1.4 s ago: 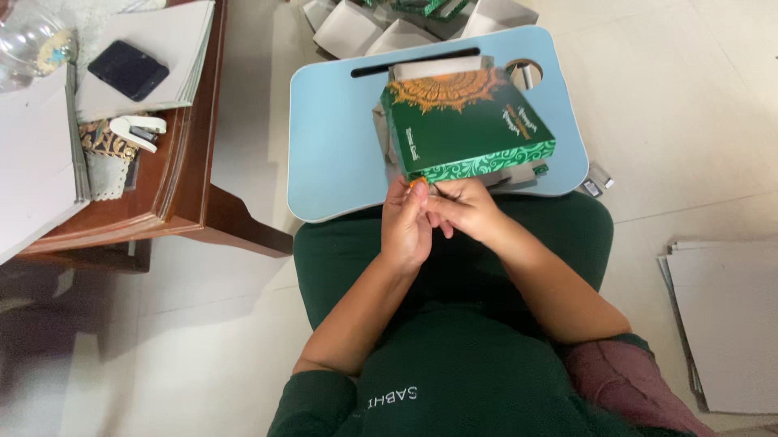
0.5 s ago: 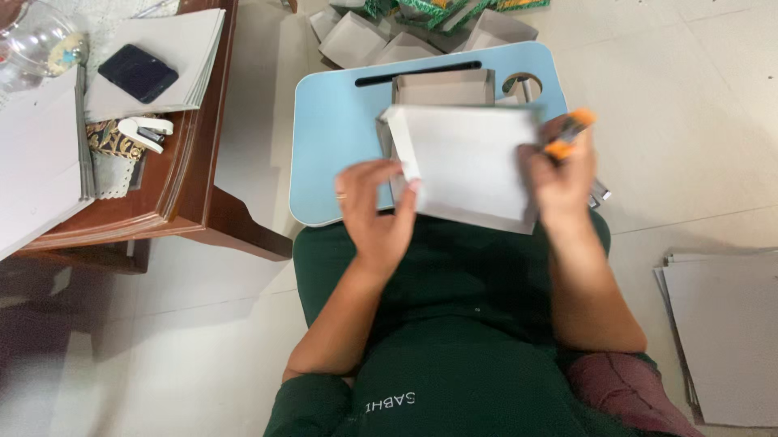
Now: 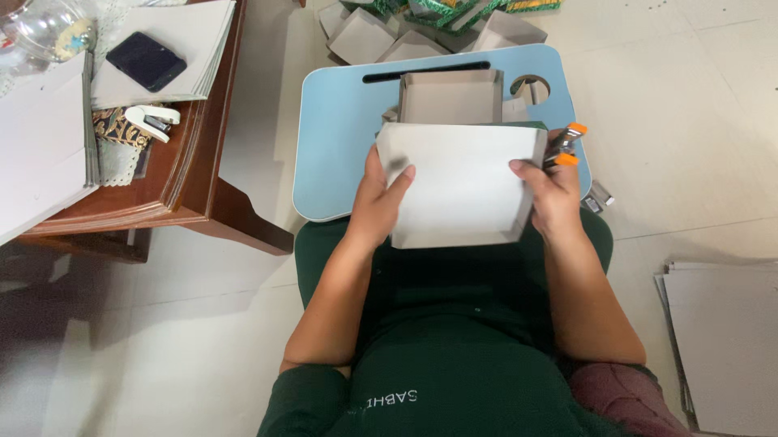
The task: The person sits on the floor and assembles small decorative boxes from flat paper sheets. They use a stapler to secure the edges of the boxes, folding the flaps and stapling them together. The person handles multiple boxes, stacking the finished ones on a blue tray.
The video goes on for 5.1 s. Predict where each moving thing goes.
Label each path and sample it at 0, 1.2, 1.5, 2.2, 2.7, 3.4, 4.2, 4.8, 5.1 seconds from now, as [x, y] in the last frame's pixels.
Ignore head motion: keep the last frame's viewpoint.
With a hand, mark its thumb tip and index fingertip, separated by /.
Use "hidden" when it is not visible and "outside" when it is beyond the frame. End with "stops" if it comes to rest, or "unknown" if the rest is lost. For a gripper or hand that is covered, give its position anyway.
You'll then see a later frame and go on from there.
small orange stapler: [566, 146] [183, 354] [155, 342] [165, 358] [174, 350] [145, 378] [162, 368] [180, 344] [184, 317]
green and gold paper box: [459, 185] outside [129, 395] [110, 394] [110, 394] [117, 381] [109, 375] [110, 401] [139, 380]
left hand: [395, 164]/[392, 137] [134, 386]/[116, 357] [150, 406]/[163, 390] [166, 358]/[170, 348] [143, 376]/[145, 371] [150, 376]/[143, 371] [155, 379]/[168, 358] [135, 381]/[170, 381] [136, 390]/[168, 375]
right hand: [516, 167]/[536, 142] [194, 334]/[168, 338] [162, 324]/[130, 331] [163, 348]/[114, 356] [183, 375]/[168, 349] [145, 396]/[163, 367] [153, 385]/[180, 372] [190, 354]/[149, 342] [182, 328]/[157, 320]

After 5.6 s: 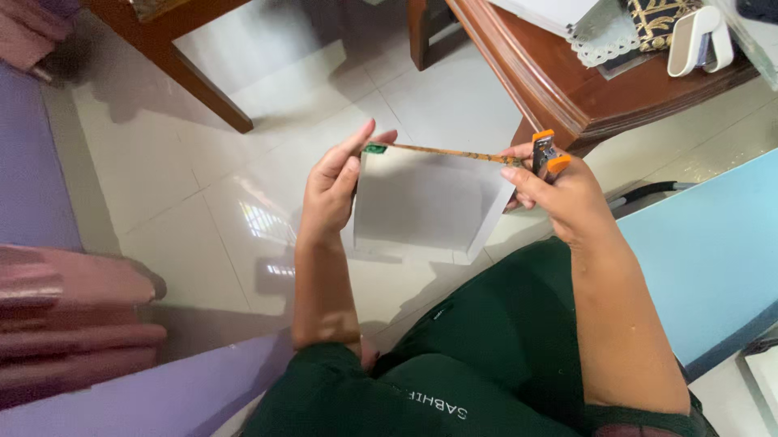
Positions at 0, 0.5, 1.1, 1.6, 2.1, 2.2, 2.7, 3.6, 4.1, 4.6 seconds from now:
small orange stapler: [548, 155] [550, 156] [453, 198] [452, 184] [412, 191] [411, 193] [411, 197] outside outside outside
green and gold paper box: [428, 202] [437, 206] [462, 158] [472, 137] [473, 127] [470, 132] [477, 138] [633, 225] [737, 291] [764, 268]
left hand: [357, 157]/[370, 128] [374, 167]/[374, 150] [420, 187]/[415, 171] [407, 192]/[390, 177] [405, 199]/[419, 171] [399, 199]/[414, 169] [391, 192]/[419, 168] [528, 203]/[529, 187] [687, 259]/[679, 216] [770, 206]/outside
right hand: [507, 175]/[505, 159] [510, 172]/[516, 148] [455, 184]/[435, 211] [452, 172]/[439, 196] [415, 200]/[415, 207] [414, 204]/[417, 211] [416, 210]/[419, 212] [717, 249]/[729, 240] outside outside

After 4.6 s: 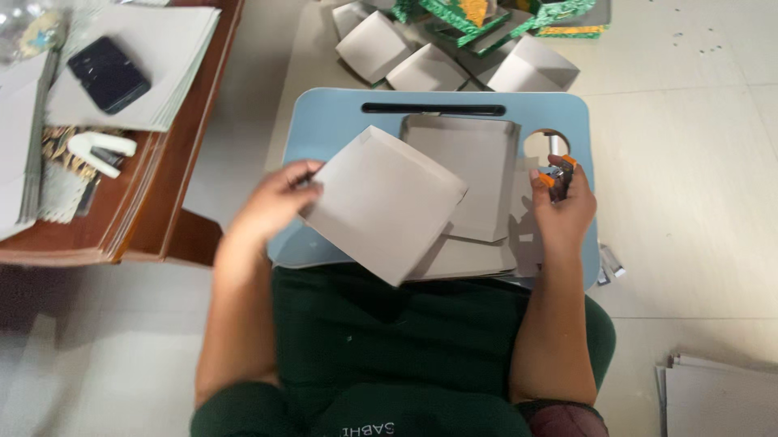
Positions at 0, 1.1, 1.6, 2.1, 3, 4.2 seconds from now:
small orange stapler: [558, 177] [540, 179] [463, 177] [485, 211] [449, 214] [440, 195]
green and gold paper box: [383, 203] [417, 94] stops
green and gold paper box: [468, 164] [457, 169] [420, 188] [353, 229] [368, 217] [333, 162]
left hand: [322, 191]/[329, 172] [478, 106]/[478, 97] [399, 138]/[398, 128] [260, 199]/[252, 204] [296, 279]/[267, 275] [369, 178]/[376, 180]
right hand: [533, 174]/[550, 161] [523, 167]/[534, 154] [433, 165]/[453, 123] [446, 204]/[457, 169] [445, 200]/[442, 184] [408, 222]/[429, 188]

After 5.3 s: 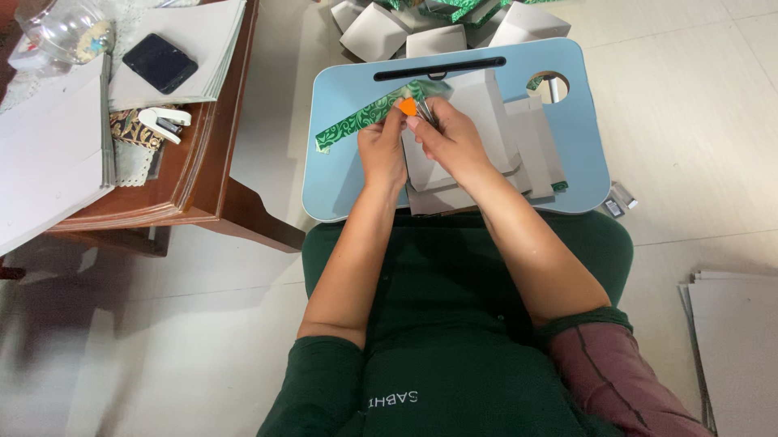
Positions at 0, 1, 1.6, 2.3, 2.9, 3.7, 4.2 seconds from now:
small orange stapler: [417, 112] [432, 122] [561, 95] [608, 148] [599, 145] [588, 138] [587, 122]
green and gold paper box: [379, 112] [384, 108] [351, 71] [415, 123] [405, 123] [410, 121] [413, 111]
left hand: [398, 105]/[407, 109] [416, 105]/[424, 111] [411, 118]/[396, 125] [314, 166]/[291, 164] [316, 171]/[301, 181] [319, 164]/[306, 174] [327, 140]/[312, 150]
right hand: [412, 121]/[414, 121] [425, 123]/[424, 139] [544, 101]/[545, 86] [599, 155]/[610, 137] [593, 154]/[603, 141] [583, 145]/[590, 137] [584, 127]/[591, 120]

